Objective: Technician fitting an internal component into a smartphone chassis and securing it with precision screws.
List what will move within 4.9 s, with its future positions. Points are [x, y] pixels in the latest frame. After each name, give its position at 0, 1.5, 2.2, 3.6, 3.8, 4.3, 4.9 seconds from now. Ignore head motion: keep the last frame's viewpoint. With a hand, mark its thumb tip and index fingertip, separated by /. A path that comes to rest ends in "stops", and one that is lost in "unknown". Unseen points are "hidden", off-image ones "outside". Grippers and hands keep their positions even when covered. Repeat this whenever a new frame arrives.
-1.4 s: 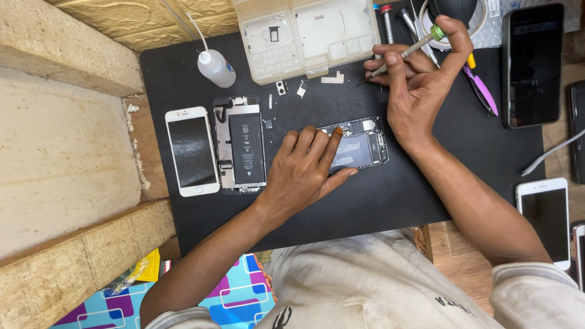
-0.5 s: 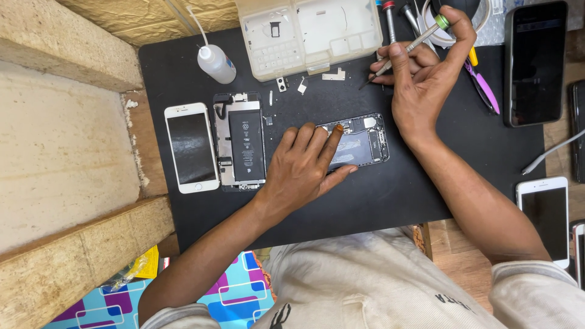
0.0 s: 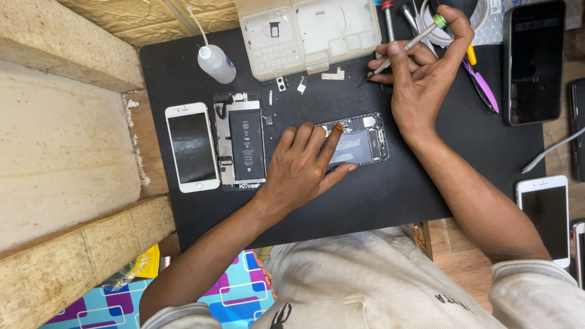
silver precision screwdriver with green cap: [407, 48] [410, 47] [394, 89] [387, 114] [388, 115] [384, 119] [363, 127]
right hand: [391, 44]/[445, 12] [401, 43]/[447, 13] [380, 91]/[428, 62] [376, 115]/[412, 99] [381, 116]/[416, 93] [377, 120]/[410, 99] [355, 132]/[371, 112]

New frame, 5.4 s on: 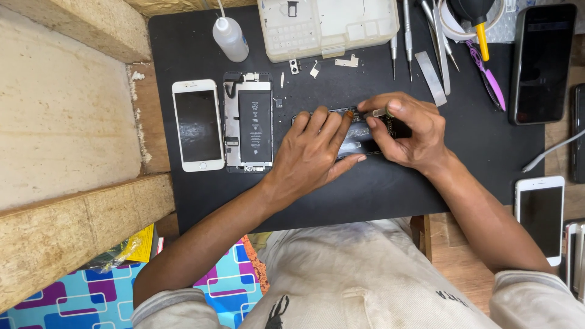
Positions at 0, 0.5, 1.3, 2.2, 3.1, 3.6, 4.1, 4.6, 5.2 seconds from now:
silver precision screwdriver with green cap: [378, 112] [379, 113] [442, 72] [430, 72] [420, 39] [416, 37] [419, 37] [420, 36] [382, 96]
left hand: [363, 152]/[349, 114] [362, 152]/[348, 113] [357, 149]/[349, 103] [347, 164]/[330, 115] [349, 163]/[337, 116] [350, 164]/[338, 116] [350, 163]/[337, 116] [349, 163]/[338, 117] [347, 157]/[335, 118]
right hand: [368, 118]/[387, 102] [368, 117]/[389, 101] [425, 73]/[506, 50] [411, 73]/[486, 43] [403, 42]/[474, 5] [399, 43]/[465, 4] [402, 40]/[468, 2] [403, 40]/[470, 3] [366, 104]/[412, 71]

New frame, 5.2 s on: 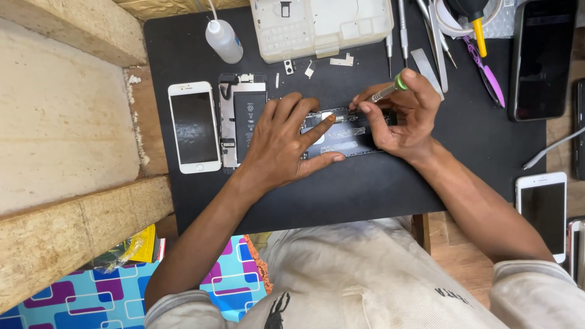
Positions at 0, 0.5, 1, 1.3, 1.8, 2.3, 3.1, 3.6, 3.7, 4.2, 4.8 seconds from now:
silver precision screwdriver with green cap: [378, 96] [376, 97] [362, 103] [360, 103] [346, 115] [344, 115] [345, 113] [345, 112] [350, 108] [396, 67] [421, 43]
left hand: [344, 157]/[332, 118] [343, 160]/[331, 128] [342, 161]/[328, 129] [342, 161]/[328, 129] [332, 151]/[322, 125] [288, 112]/[293, 98] [292, 114]/[294, 106] [293, 114]/[295, 108] [293, 115]/[296, 110] [296, 138]/[303, 126] [299, 134]/[304, 117]
right hand: [363, 104]/[408, 71] [364, 103]/[409, 66] [348, 111]/[383, 74] [348, 111]/[380, 76] [340, 120]/[349, 103] [336, 116]/[347, 100] [339, 115]/[349, 97] [337, 115]/[350, 95] [341, 113]/[364, 87] [378, 75]/[436, 36] [406, 44]/[477, 13]

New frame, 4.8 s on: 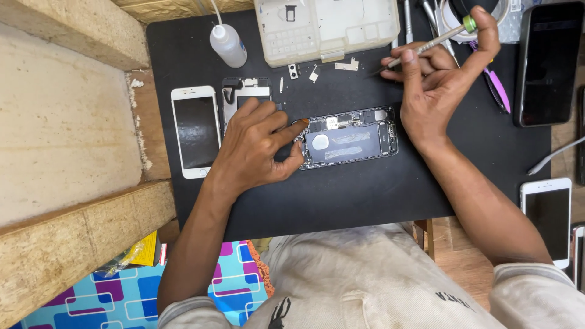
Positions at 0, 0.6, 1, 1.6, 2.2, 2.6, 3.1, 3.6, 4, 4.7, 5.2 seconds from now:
silver precision screwdriver with green cap: [423, 48] [413, 48] [415, 46] [415, 56] [333, 117] [329, 117] [327, 118] [315, 123] [311, 123] [306, 121] [307, 116]
left hand: [299, 138]/[304, 122] [301, 137]/[305, 121] [301, 138]/[305, 122] [294, 130]/[299, 116] [287, 129]/[294, 124] [286, 130]/[294, 124] [287, 129]/[294, 126] [287, 130]/[294, 125] [285, 130]/[294, 125] [285, 131]/[292, 126] [286, 131]/[289, 130]
right hand: [408, 49]/[480, 19] [392, 51]/[458, 19] [394, 49]/[461, 17] [394, 60]/[462, 29] [325, 123]/[351, 99] [324, 123]/[347, 100] [321, 123]/[341, 101] [314, 125]/[318, 111] [310, 125]/[314, 111] [306, 125]/[306, 108] [308, 122]/[306, 101]

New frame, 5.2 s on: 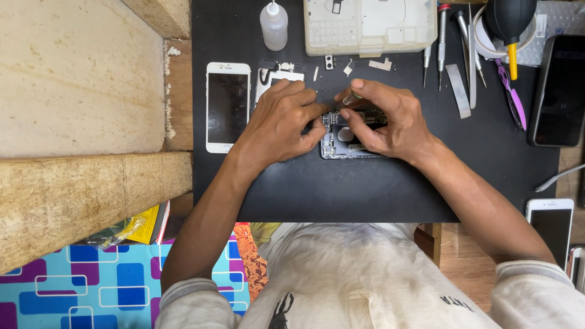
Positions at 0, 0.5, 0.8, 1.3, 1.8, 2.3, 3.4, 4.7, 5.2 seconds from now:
silver precision screwdriver with green cap: [346, 101] [349, 103] [349, 103] [348, 102] [346, 105] [346, 104] [429, 50] [356, 151] [357, 152]
left hand: [318, 115]/[320, 115] [318, 114]/[321, 115] [318, 115]/[323, 112] [318, 115]/[325, 112] [318, 115]/[324, 112] [320, 115]/[325, 113] [327, 123]/[325, 110] [320, 118]/[328, 113] [322, 119]/[328, 113]
right hand: [342, 108]/[353, 83] [343, 108]/[358, 85] [340, 109]/[356, 87] [341, 109]/[355, 86] [338, 110]/[348, 90] [339, 110]/[350, 89] [399, 69]/[471, 17] [351, 147]/[338, 133] [350, 147]/[338, 134]

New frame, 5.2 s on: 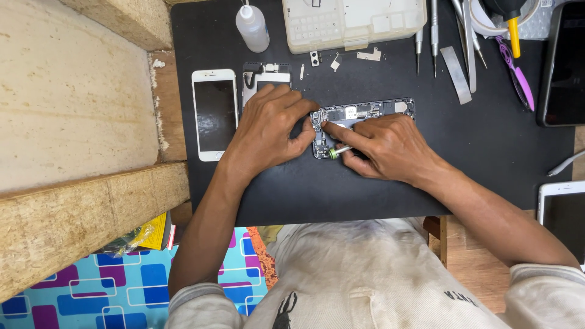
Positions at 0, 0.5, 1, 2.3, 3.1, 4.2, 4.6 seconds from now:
silver precision screwdriver with green cap: [350, 147] [359, 156] [351, 161] [356, 165] [384, 146] [381, 145] [376, 149]
left hand: [309, 117]/[315, 111] [309, 118]/[315, 110] [312, 120]/[314, 112] [323, 133]/[315, 111] stops
right hand: [341, 143]/[329, 130] [341, 148]/[331, 139] [340, 158]/[330, 147] [342, 156]/[334, 147] [369, 135]/[361, 119] [371, 132]/[361, 118] [369, 137]/[359, 118]

